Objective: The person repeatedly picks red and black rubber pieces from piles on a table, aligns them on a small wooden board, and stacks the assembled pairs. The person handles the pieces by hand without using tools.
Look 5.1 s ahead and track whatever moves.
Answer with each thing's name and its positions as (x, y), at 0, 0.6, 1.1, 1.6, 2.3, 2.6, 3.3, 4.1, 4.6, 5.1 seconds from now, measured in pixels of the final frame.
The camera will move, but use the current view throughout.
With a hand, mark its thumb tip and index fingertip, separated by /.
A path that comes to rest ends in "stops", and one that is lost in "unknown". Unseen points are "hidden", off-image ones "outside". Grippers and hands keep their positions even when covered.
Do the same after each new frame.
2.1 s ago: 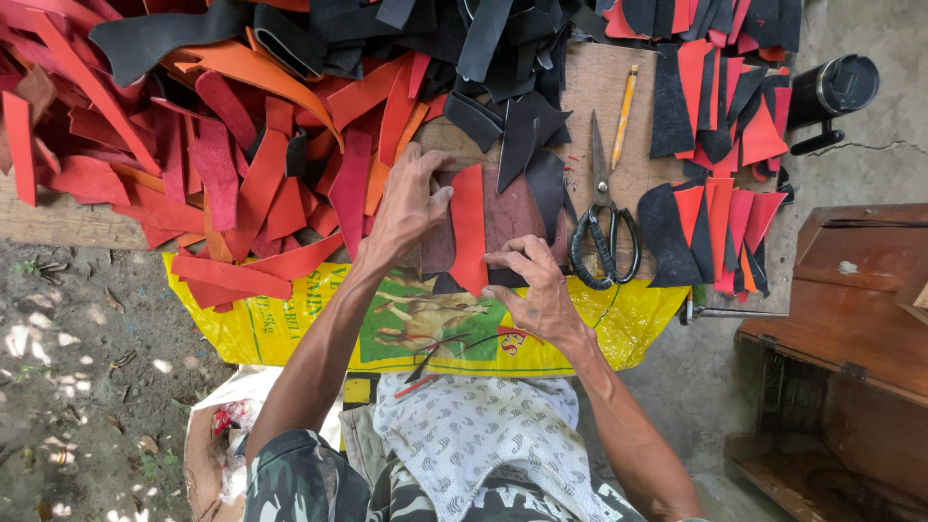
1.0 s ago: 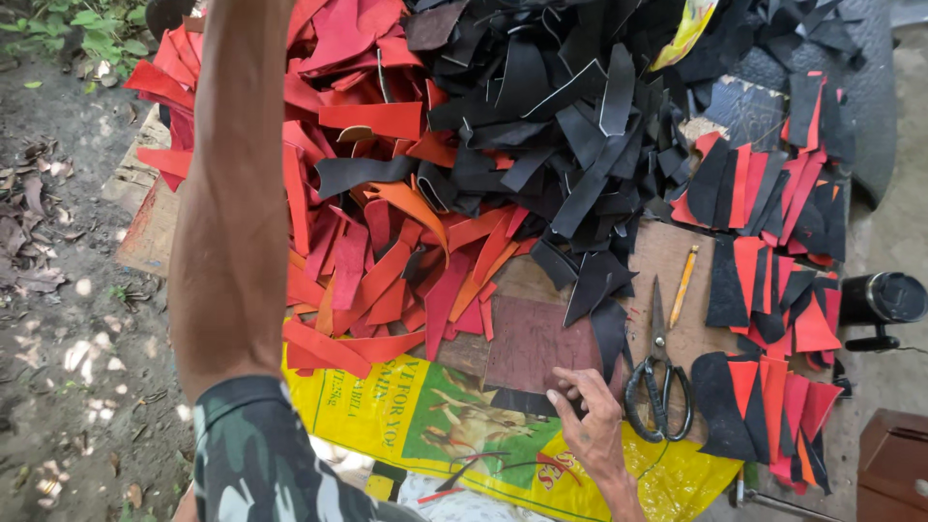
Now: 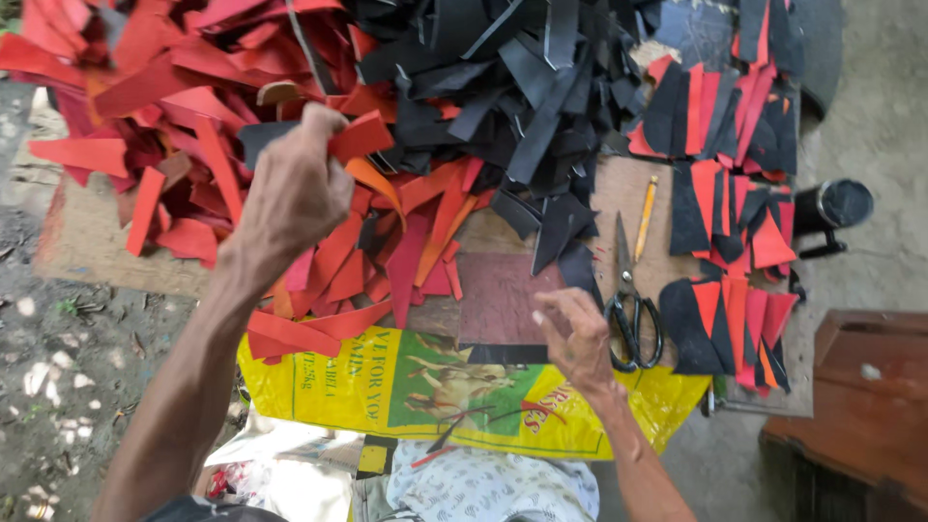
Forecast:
short tapered red rubber piece: (357, 139) (356, 207) (434, 260) (442, 252) (450, 255) (456, 257) (474, 278) (506, 293) (510, 292) (480, 312)
small black rubber piece: hidden hidden hidden hidden hidden (584, 189) (562, 301) (540, 300) (533, 292) (530, 296)
dark pointed rubber piece: (579, 270) (581, 269) (497, 255) stops
left hand: (341, 162)/(334, 128) (379, 236)/(342, 201) (439, 280)/(427, 239) (443, 271)/(431, 230) (450, 271)/(441, 233) (453, 278)/(443, 235) (463, 290)/(447, 249) (495, 299)/(500, 272) (507, 284)/(503, 246) (471, 320)/(465, 310)
right hand: (540, 314)/(543, 299) (572, 276)/(588, 251) (549, 225)/(549, 210) (543, 209)/(538, 192) (534, 180)/(542, 162) (566, 202)/(588, 179) (563, 309)/(560, 296) (532, 325)/(538, 287) (525, 326)/(529, 290) (531, 318)/(528, 292)

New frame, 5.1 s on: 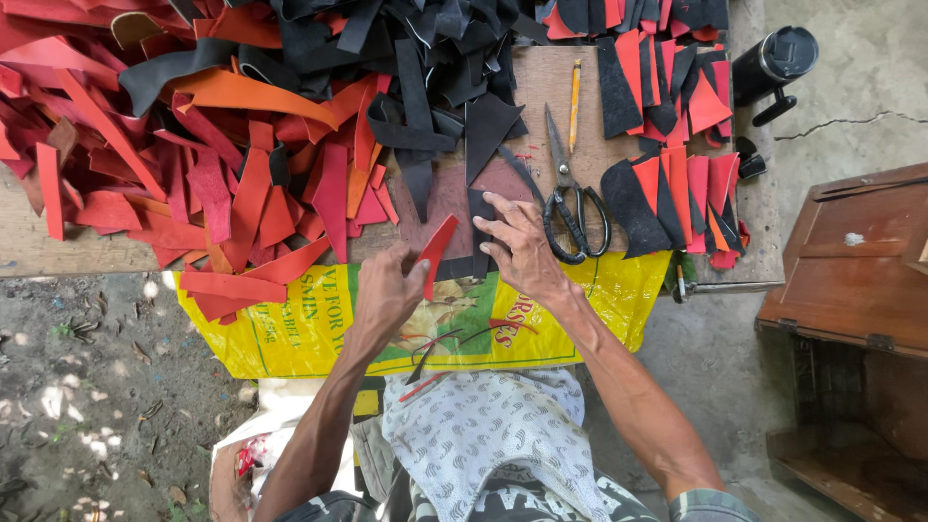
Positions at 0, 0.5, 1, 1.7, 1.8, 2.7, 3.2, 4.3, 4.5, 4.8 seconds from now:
short tapered red rubber piece: (435, 252) (461, 234) (461, 238) (464, 237) (464, 238) (465, 238) (466, 237) (465, 235) (471, 241) (470, 251)
left hand: (425, 260)/(419, 253) (457, 253)/(450, 228) (451, 256)/(445, 228) (455, 248)/(448, 226) (455, 247)/(447, 224) (465, 258)/(453, 225) (463, 261)/(454, 220) (463, 256)/(462, 220) (469, 242)/(467, 220) (468, 230)/(466, 221)
right hand: (488, 249)/(478, 222) (489, 256)/(479, 221) (491, 260)/(481, 235) (488, 253)/(478, 214) (489, 249)/(477, 213) (491, 254)/(478, 214) (489, 251)/(484, 220) (480, 250)/(488, 213) (482, 246)/(494, 207) (487, 247)/(491, 217)

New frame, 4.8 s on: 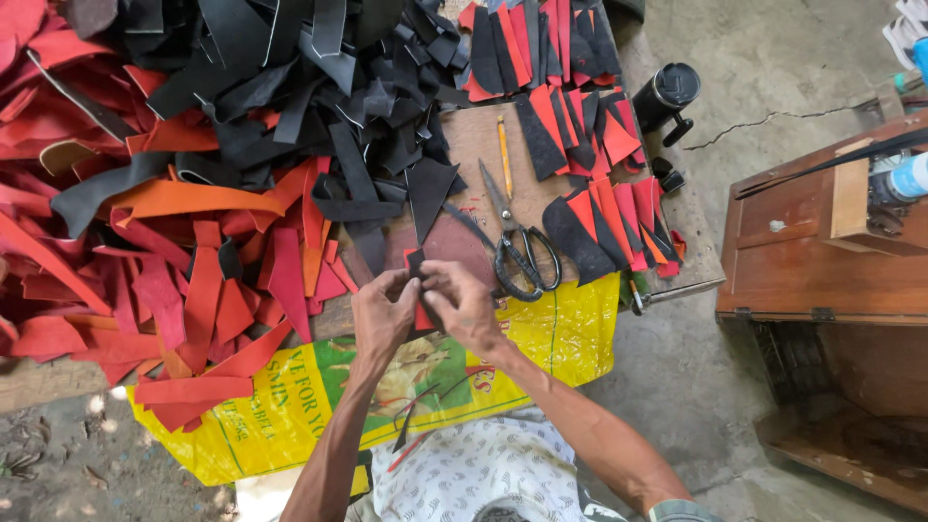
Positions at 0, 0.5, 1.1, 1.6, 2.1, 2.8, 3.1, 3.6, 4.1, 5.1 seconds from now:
short tapered red rubber piece: (418, 297) (418, 301) (413, 303) (419, 298) (592, 7) hidden hidden hidden hidden hidden
small black rubber piece: (420, 283) (427, 287) (418, 286) (420, 284) outside outside hidden hidden hidden hidden
wide black rubber piece: hidden hidden hidden hidden hidden hidden hidden outside (311, 196) (405, 344)
long straight black rubber strip: (352, 162) (352, 162) (352, 162) (352, 162) hidden hidden hidden (323, 186) (285, 174) (285, 174)
left hand: (412, 277)/(408, 269) (406, 270)/(403, 260) (404, 270)/(396, 253) (406, 265)/(392, 250) (368, 215)/(346, 176) (375, 220)/(357, 189) (361, 200)/(347, 175) (316, 195)/(310, 180) (290, 235)/(333, 225) (404, 343)/(385, 303)
right hand: (433, 291)/(431, 261) (429, 291)/(420, 271) (428, 308)/(424, 285) (429, 292)/(426, 282) outside outside outside outside (379, 173)/(381, 164) (394, 283)/(402, 271)

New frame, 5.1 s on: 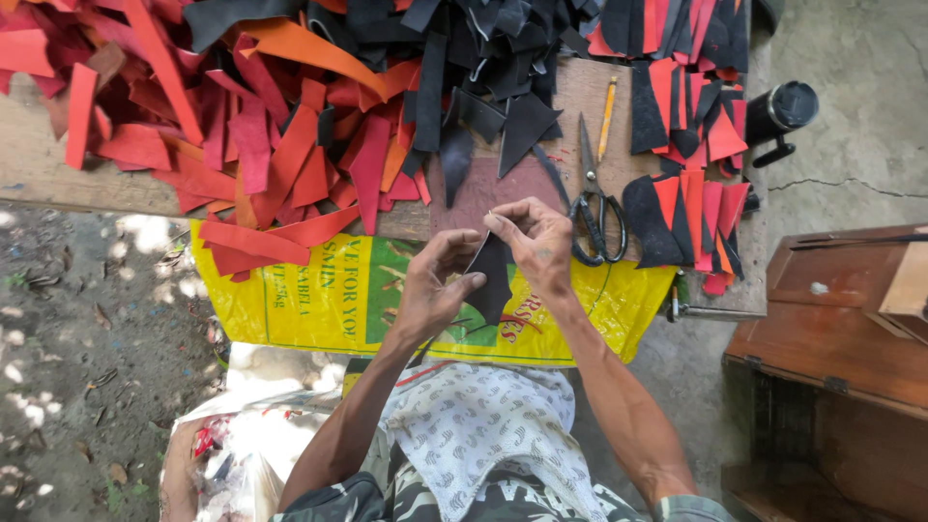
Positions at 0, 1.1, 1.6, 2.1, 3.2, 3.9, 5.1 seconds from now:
wide black rubber piece: (490, 278) (482, 268) (481, 236) (483, 236) (469, 193) stops
long red rubber strip: (255, 242) (255, 242) (255, 242) (255, 242) (255, 231) (286, 168) hidden
left hand: (483, 280)/(479, 237) (453, 257)/(453, 239) (343, 136)/(327, 114) (349, 82)/(344, 74) (260, 236)/(215, 225) (247, 149)/(203, 133) (305, 91)/(233, 51)
right hand: (489, 222)/(498, 214) (512, 278)/(506, 271) (527, 234)/(523, 235) (525, 230)/(523, 233) (349, 273)/(323, 231) (335, 181)/(293, 145) (224, 44)/(187, 5)

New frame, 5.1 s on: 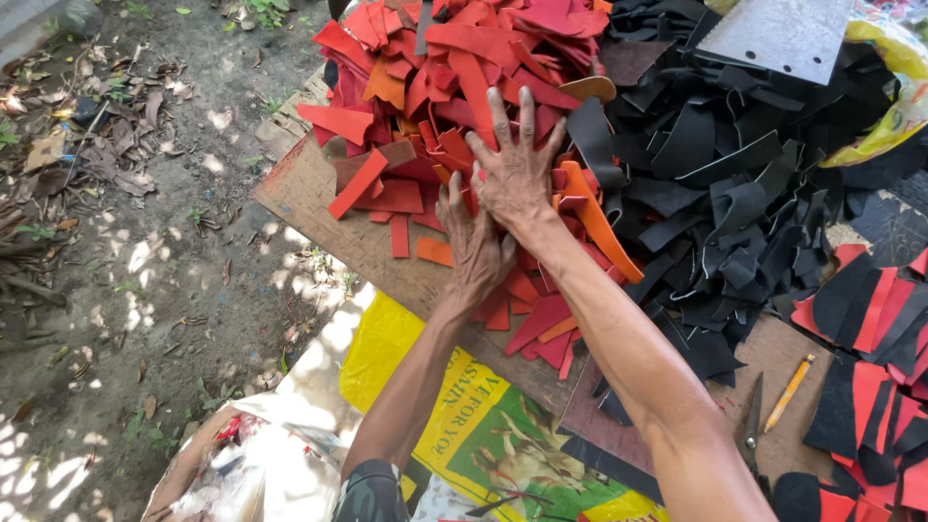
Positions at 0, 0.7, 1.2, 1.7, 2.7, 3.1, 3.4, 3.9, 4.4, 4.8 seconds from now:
wide black rubber piece: (638, 403) (638, 403) (638, 403) (638, 403) (724, 397) (713, 396) stops
long orange rubber strip: (597, 225) (597, 225) (594, 247) (661, 292) (669, 427) (674, 423) (697, 434) stops
triangular black rubber piece: (694, 343) (694, 343) (694, 343) (694, 343) (694, 343) (694, 343) (694, 343) (694, 343) (714, 344) (730, 307)
left hand: (515, 224)/(485, 178) (489, 290)/(451, 237) (366, 199)/(333, 173) (374, 214)/(355, 192) (619, 400)/(625, 385) (627, 390)/(627, 374) (623, 362)/(632, 340) (633, 336)/(640, 326) (686, 345)/(686, 335) (655, 328)/(662, 322)
right hand: (477, 166)/(470, 133) (484, 262)/(487, 202) (602, 282)/(619, 252) (631, 329)/(631, 297) (716, 422)/(743, 406) (645, 466)/(645, 451) (615, 473)/(627, 453) stops

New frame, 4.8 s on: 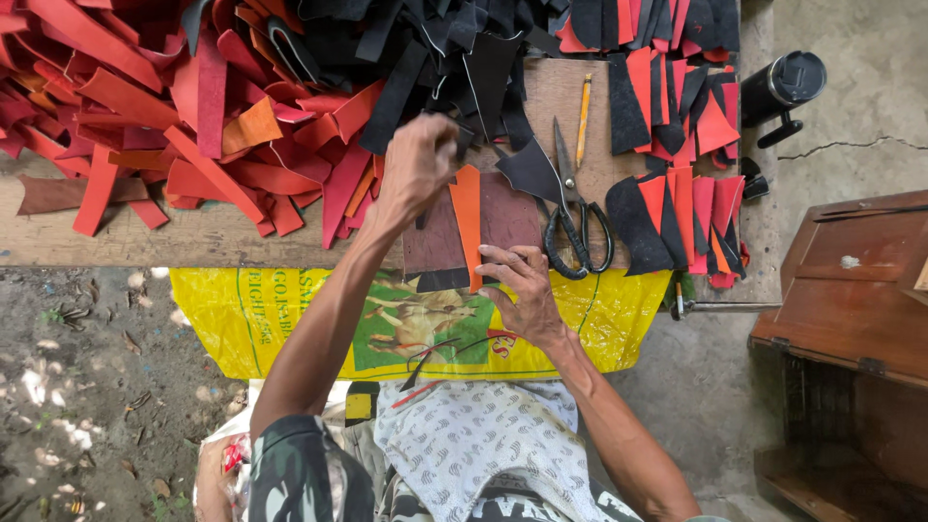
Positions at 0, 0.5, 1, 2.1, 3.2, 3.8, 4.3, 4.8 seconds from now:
left hand: (450, 142)/(454, 132) (465, 215)/(461, 165) (466, 199)/(469, 168) (85, 18)/(60, 30) (198, 77)/(171, 46) (201, 40)/(200, 34) (276, 76)/(273, 81) (173, 39)/(169, 63)
right hand: (482, 293)/(482, 271) (485, 293)/(478, 273) (488, 297)/(482, 262) (488, 291)/(484, 267) (486, 284)/(482, 264) (488, 281)/(483, 264) stops

